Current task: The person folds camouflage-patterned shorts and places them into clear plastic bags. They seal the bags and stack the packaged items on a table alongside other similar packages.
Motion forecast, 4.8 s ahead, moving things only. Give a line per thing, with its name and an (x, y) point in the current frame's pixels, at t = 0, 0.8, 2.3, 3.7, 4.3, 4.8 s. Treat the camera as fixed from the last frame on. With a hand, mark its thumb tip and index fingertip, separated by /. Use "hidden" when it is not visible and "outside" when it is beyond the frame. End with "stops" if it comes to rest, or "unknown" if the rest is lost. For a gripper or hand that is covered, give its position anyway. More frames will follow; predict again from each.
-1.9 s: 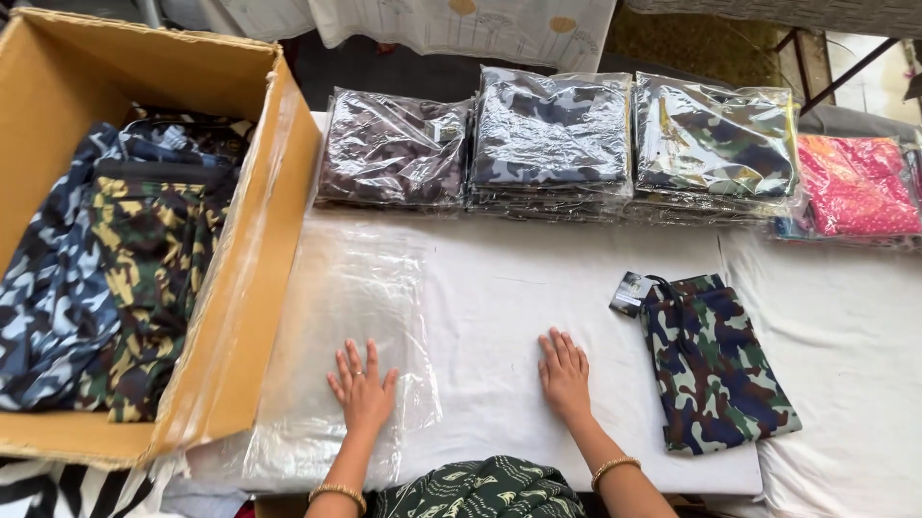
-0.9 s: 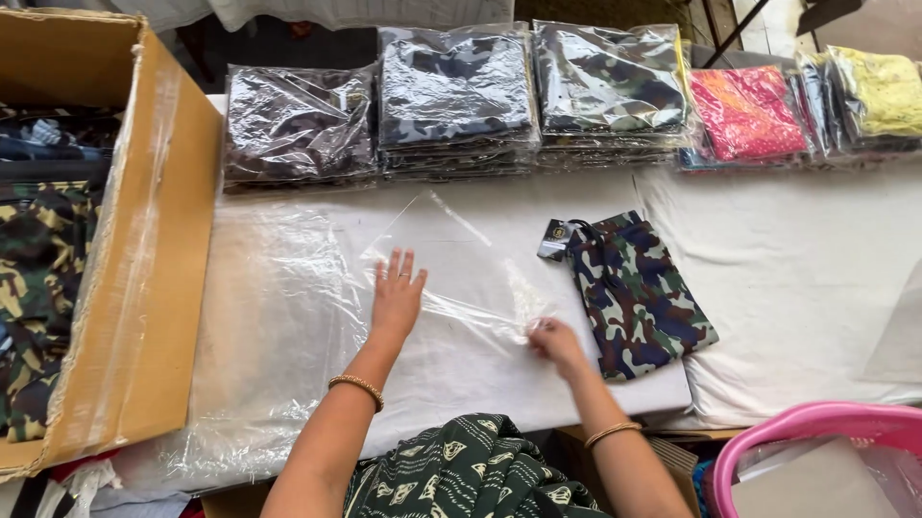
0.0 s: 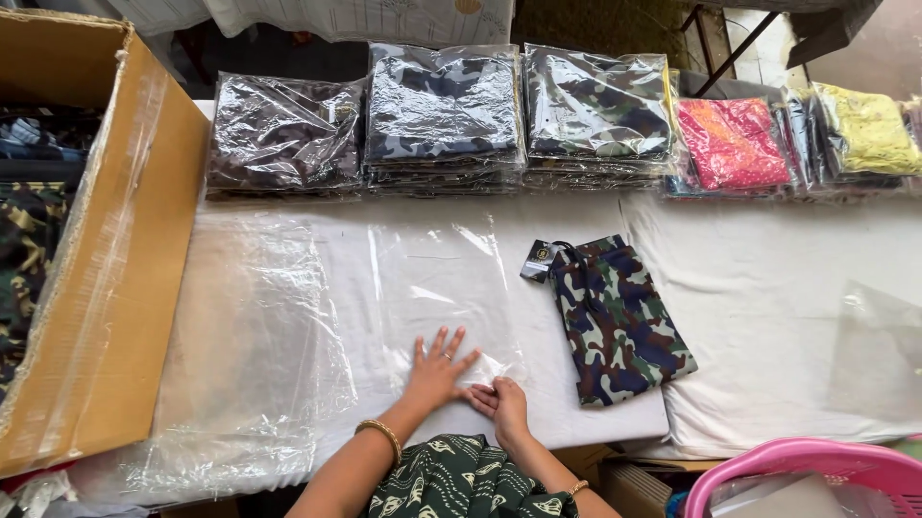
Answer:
navy, green and brown camouflage shorts: (617, 319) (617, 319) (439, 306) (509, 307) (508, 307) (517, 312)
left hand: (472, 397)/(479, 350) (430, 352)/(454, 329) (320, 336)/(359, 328) (387, 339)/(380, 311) (389, 338)/(381, 318) (423, 364)/(421, 323)
right hand: (500, 378)/(493, 382) (584, 319)/(590, 320) (506, 304)/(496, 278) (559, 316)/(563, 300) (530, 314)/(536, 305) (668, 318)/(680, 315)

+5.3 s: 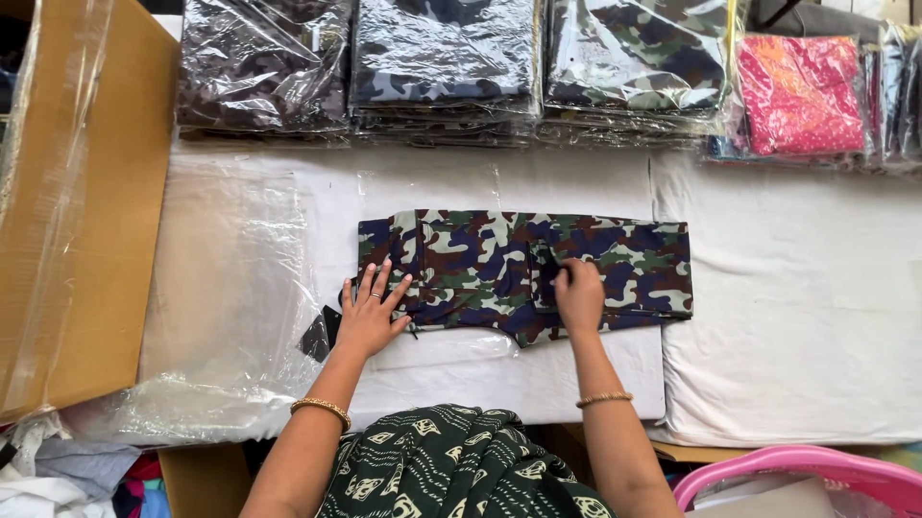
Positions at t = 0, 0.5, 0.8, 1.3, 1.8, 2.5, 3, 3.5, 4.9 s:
navy, green and brown camouflage shorts: (521, 273) (518, 272) (517, 271) (510, 272) (442, 271) (445, 270) (447, 256) (470, 253) (462, 357)
clear plastic bag: (435, 266) (435, 266) (435, 266) (435, 266) (435, 266) (435, 266) (435, 266) (435, 266) (421, 247)
left hand: (409, 320)/(409, 277) (408, 319)/(407, 276) (408, 317)/(407, 274) (405, 319)/(404, 276) (368, 267)/(343, 243) (380, 274)/(345, 238) (383, 314)/(362, 294) (419, 295)/(405, 272) (414, 294)/(435, 281)
right hand: (562, 272)/(566, 263) (553, 272)/(558, 260) (563, 264)/(564, 262) (650, 274)/(662, 272) (381, 299)/(387, 286) (506, 276)/(525, 264) (519, 226)/(538, 208) (482, 284)/(497, 271) (506, 403)/(473, 372)

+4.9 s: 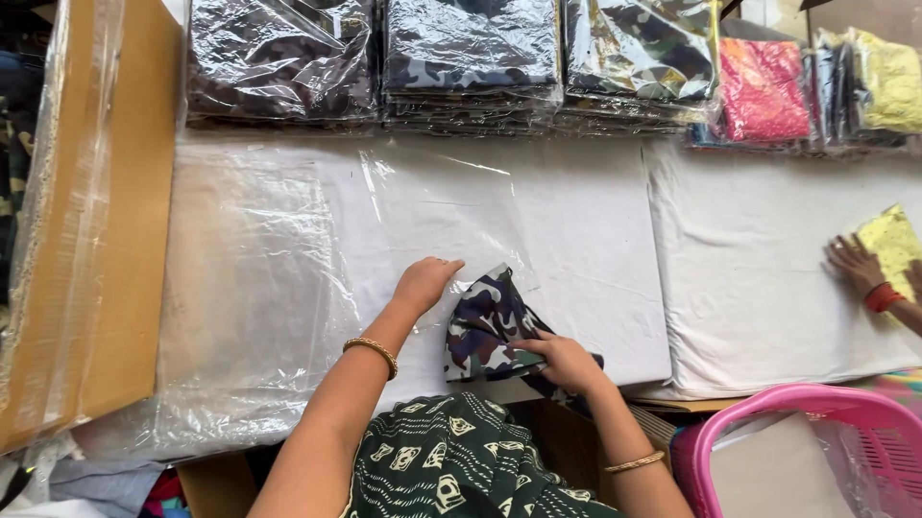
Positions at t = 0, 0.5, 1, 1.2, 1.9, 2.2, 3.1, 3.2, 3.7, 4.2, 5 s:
navy, green and brown camouflage shorts: (497, 331) (496, 304) (478, 340) (493, 337) (491, 271) (532, 230) (477, 242) (473, 245) (475, 263) (463, 244) (472, 246)
clear plastic bag: (447, 230) (439, 232) (456, 228) (460, 237) (492, 235) (530, 202) (481, 248) (476, 250) (478, 267) (472, 245) (476, 247)
left hand: (440, 277)/(458, 264) (439, 291)/(445, 287) (443, 285)/(459, 267) (433, 292)/(466, 267) (500, 317)/(540, 302) (492, 322)/(536, 311) (458, 336)/(501, 312) (451, 335)/(487, 308) (457, 345)/(473, 318) (467, 356)/(481, 310) (477, 368)/(483, 315)
right hand: (543, 369)/(510, 344) (537, 348)/(514, 320) (532, 362)/(496, 351) (528, 346)/(504, 329) (504, 282)/(499, 272) (509, 252)/(524, 237) (470, 267)/(485, 236) (486, 261)/(495, 239) (472, 274)/(481, 255) (479, 219)/(504, 199) (481, 208)/(512, 189)

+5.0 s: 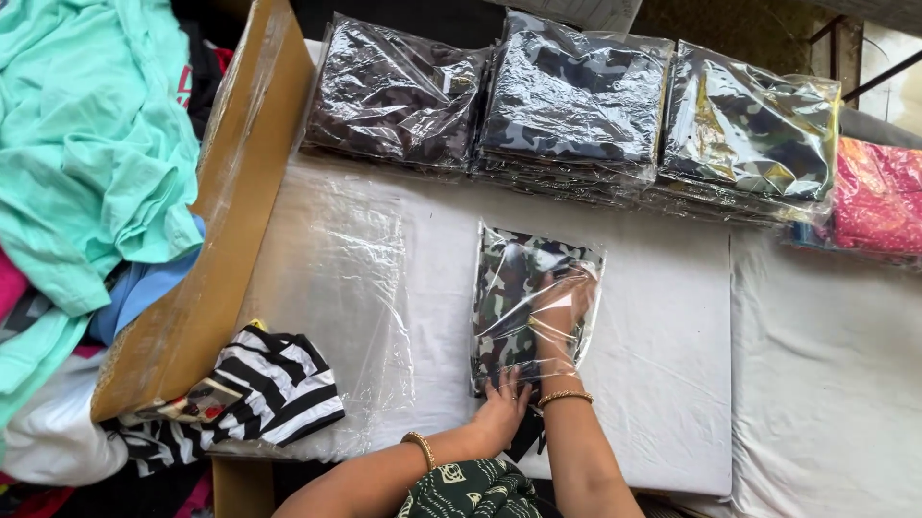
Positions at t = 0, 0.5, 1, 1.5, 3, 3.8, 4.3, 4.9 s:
clear plastic bag: (534, 312) (530, 313) (529, 314) (535, 307) (519, 316) stops
left hand: (510, 435)/(527, 381) (514, 430)/(527, 384) (512, 423)/(522, 385) (513, 428)/(517, 387) (500, 382)/(508, 372) (497, 395)/(521, 381) (500, 389)/(546, 380) (508, 381)/(511, 376)
right hand: (547, 275)/(581, 262) (552, 272)/(578, 257) (543, 269)/(576, 253) (508, 338)/(526, 304) (515, 465)/(524, 433) (499, 427)/(509, 403) (558, 431)/(564, 433) (524, 415)/(520, 399)

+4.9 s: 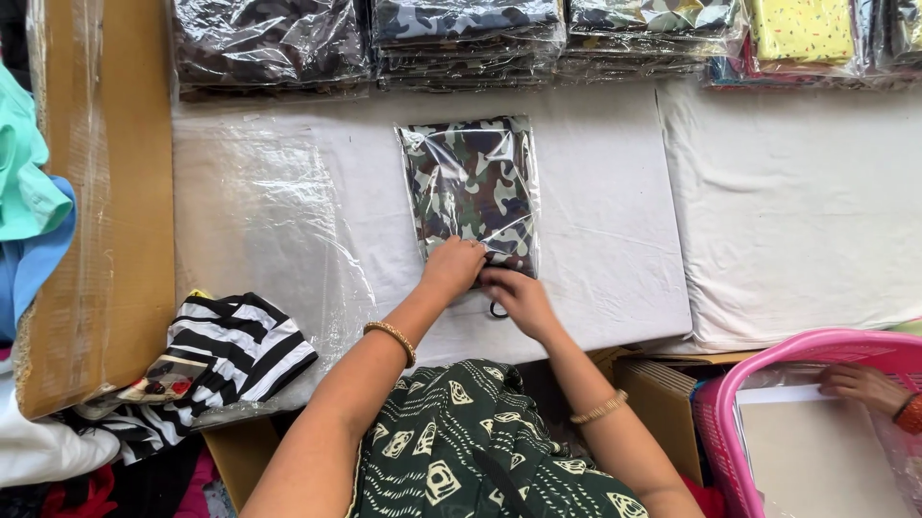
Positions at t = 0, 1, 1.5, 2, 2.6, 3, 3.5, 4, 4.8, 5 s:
navy, green and brown camouflage shorts: (471, 199) (468, 189) (464, 180) (456, 186) (465, 151) (483, 179) (474, 177) (473, 173) (463, 175) (459, 176)
clear plastic bag: (471, 203) (468, 194) (466, 185) (458, 189) (466, 154) (485, 181) (479, 181) (478, 179) (466, 177) (463, 178)
left hand: (474, 262)/(476, 258) (451, 280)/(444, 237) (427, 272)/(434, 256) (409, 288)/(425, 269) (512, 238)/(528, 218) (524, 308)/(537, 284) (470, 271)/(455, 277) (505, 285)/(516, 266) (500, 252)/(506, 232) (493, 253)/(504, 235)
right hand: (495, 288)/(488, 275) (512, 273)/(537, 230) (538, 263)/(541, 258) (532, 276)/(517, 251) (497, 242)/(499, 218) (547, 242)/(536, 247) (545, 258)/(531, 246) (525, 309)/(518, 295) (529, 261)/(530, 256) (527, 260)/(531, 255)

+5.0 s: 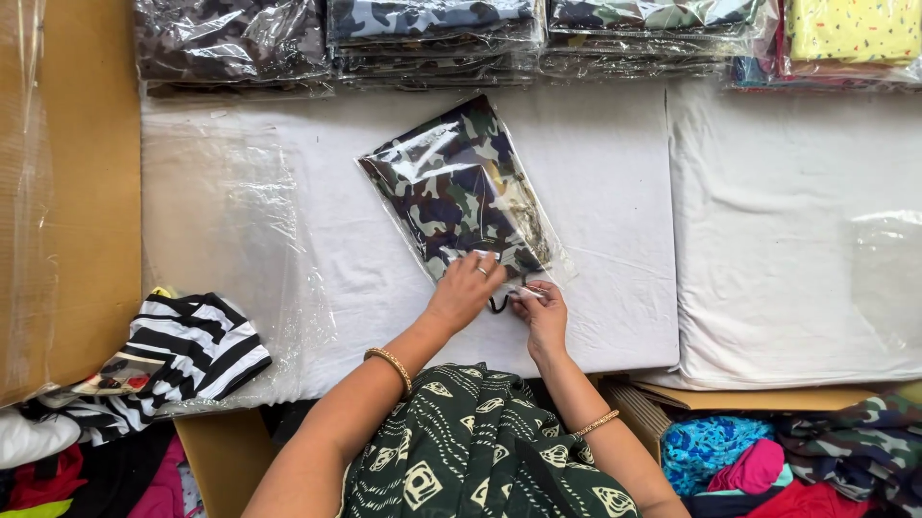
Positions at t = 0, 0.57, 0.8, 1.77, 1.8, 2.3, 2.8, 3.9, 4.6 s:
left hand: (485, 284)/(498, 266) (488, 291)/(499, 269) (486, 282)/(492, 255) (488, 278)/(490, 252) (489, 281)/(492, 254) (483, 307)/(505, 275) (461, 345)/(477, 315) (422, 307)/(410, 260) (372, 314)/(399, 285)
right hand: (525, 290)/(530, 284) (512, 276)/(517, 273) (514, 272)/(518, 266) (535, 241)/(517, 232) (537, 240)/(519, 231) (595, 257)/(604, 250) (532, 255)/(543, 235) (524, 288)/(537, 267) (550, 303)/(550, 279)

